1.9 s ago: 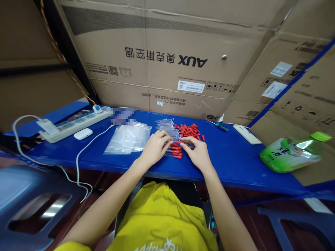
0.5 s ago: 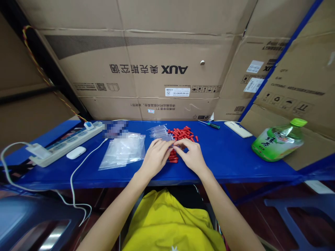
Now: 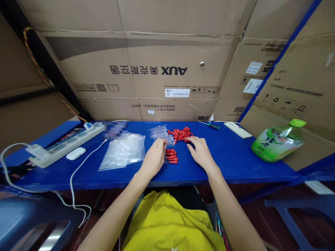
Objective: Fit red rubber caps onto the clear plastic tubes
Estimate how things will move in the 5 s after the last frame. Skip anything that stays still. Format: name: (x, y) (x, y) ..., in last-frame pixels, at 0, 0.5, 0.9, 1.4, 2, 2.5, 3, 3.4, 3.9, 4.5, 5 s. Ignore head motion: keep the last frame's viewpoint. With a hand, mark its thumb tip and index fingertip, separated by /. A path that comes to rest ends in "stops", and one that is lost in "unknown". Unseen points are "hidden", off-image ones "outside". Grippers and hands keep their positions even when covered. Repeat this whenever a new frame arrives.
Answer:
red rubber cap: hidden (192, 141) (197, 139) (179, 144) (176, 146) (176, 147) (175, 148) (176, 148) (179, 146) (176, 149) (176, 149)
clear plastic tube: (166, 144) (171, 146) (172, 146) (172, 146) (171, 145) (171, 146) (171, 148) (172, 148) (173, 147) (172, 149) (172, 150)
left hand: (165, 146)/(168, 145) (171, 149)/(172, 152) (172, 150)/(172, 155) (171, 149)/(172, 152) (170, 148)/(171, 153) (170, 149)/(170, 154) (170, 151)/(169, 156) (171, 151)/(171, 155) (171, 149)/(174, 150) (171, 151)/(173, 155) (172, 152)/(173, 155)
right hand: (189, 144)/(185, 139) (193, 144)/(187, 142) (195, 140)/(194, 140) (177, 148)/(178, 141) (174, 149)/(174, 147) (174, 149)/(174, 148) (174, 150)/(174, 149) (174, 150)/(173, 150) (178, 148)/(178, 145) (178, 151)/(177, 148) (177, 151)/(176, 149)

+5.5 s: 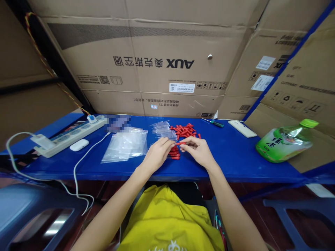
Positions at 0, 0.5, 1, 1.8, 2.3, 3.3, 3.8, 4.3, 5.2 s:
left hand: (174, 146)/(176, 146) (174, 147)/(175, 148) (174, 147)/(176, 149) (174, 147)/(173, 150) (175, 147)/(172, 152) (174, 148)/(172, 152) (175, 147)/(173, 151) (174, 146)/(173, 148) (175, 147)/(173, 152)

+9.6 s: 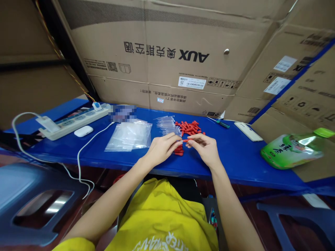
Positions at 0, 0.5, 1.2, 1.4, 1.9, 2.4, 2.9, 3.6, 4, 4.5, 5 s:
red rubber cap: (186, 141) (185, 143) (185, 144) (185, 141) (185, 142) (185, 143) (184, 143) (183, 137) (178, 140) (179, 141) (196, 135)
clear plastic tube: (181, 141) (181, 143) (181, 144) (181, 141) (181, 142) (181, 143) (181, 143) (177, 137) (174, 139) (175, 140) (188, 136)
left hand: (181, 143)/(181, 143) (181, 145)/(179, 149) (182, 145)/(178, 149) (182, 143)/(180, 145) (181, 144)/(178, 148) (182, 145)/(176, 150) (181, 145)/(176, 150) (175, 138)/(177, 135) (173, 138)/(175, 139) stops
right hand: (188, 141)/(189, 139) (187, 143)/(188, 142) (186, 144)/(187, 143) (187, 142)/(187, 139) (188, 142)/(189, 142) (186, 143)/(187, 143) (185, 144)/(186, 144) (185, 138)/(186, 137) (183, 141)/(179, 138) (183, 144)/(181, 144) (201, 131)/(199, 133)

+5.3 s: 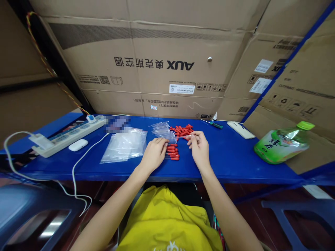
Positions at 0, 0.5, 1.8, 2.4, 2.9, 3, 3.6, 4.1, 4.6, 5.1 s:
red rubber cap: (187, 137) (174, 144) (174, 147) hidden hidden hidden hidden hidden hidden hidden
clear plastic tube: (180, 138) hidden (166, 146) hidden hidden hidden hidden hidden hidden hidden
clear tube with red cap: (173, 158) (165, 164) (165, 160) (168, 163) stops
left hand: (166, 144)/(170, 143) (172, 145)/(175, 145) (159, 135)/(163, 137) (167, 140)/(168, 143) (167, 141)/(169, 144) (167, 141)/(169, 142) (171, 144)/(173, 146) stops
right hand: (192, 135)/(190, 136) (178, 144)/(176, 143) (165, 163)/(168, 159) (167, 167)/(165, 165) (169, 154)/(169, 156) (174, 150)/(174, 151) (194, 141)/(190, 138) (194, 139)/(193, 139) (195, 141)/(194, 139) (195, 138)/(196, 135)

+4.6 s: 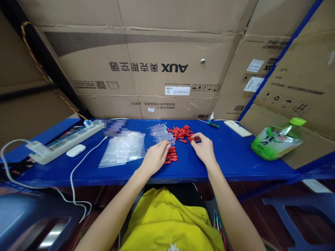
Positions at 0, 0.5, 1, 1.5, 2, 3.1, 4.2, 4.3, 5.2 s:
red rubber cap: (195, 139) (195, 138) (177, 143) (175, 144) (174, 146) (174, 145) (176, 144) (175, 144) (174, 147)
left hand: (169, 145)/(171, 148) (170, 145)/(171, 149) (169, 146)/(170, 149) (170, 147)/(168, 151) (170, 149)/(169, 153) (170, 147)/(170, 152) (172, 149)/(172, 150) (172, 147)/(172, 148) (170, 149)/(168, 154)
right hand: (192, 141)/(191, 139) (192, 138)/(194, 135) (179, 144)/(179, 143) (175, 146)/(174, 144) (173, 146)/(173, 145) (175, 146)/(175, 144) (174, 147)/(173, 143) (175, 145)/(175, 143) (175, 147)/(175, 145)

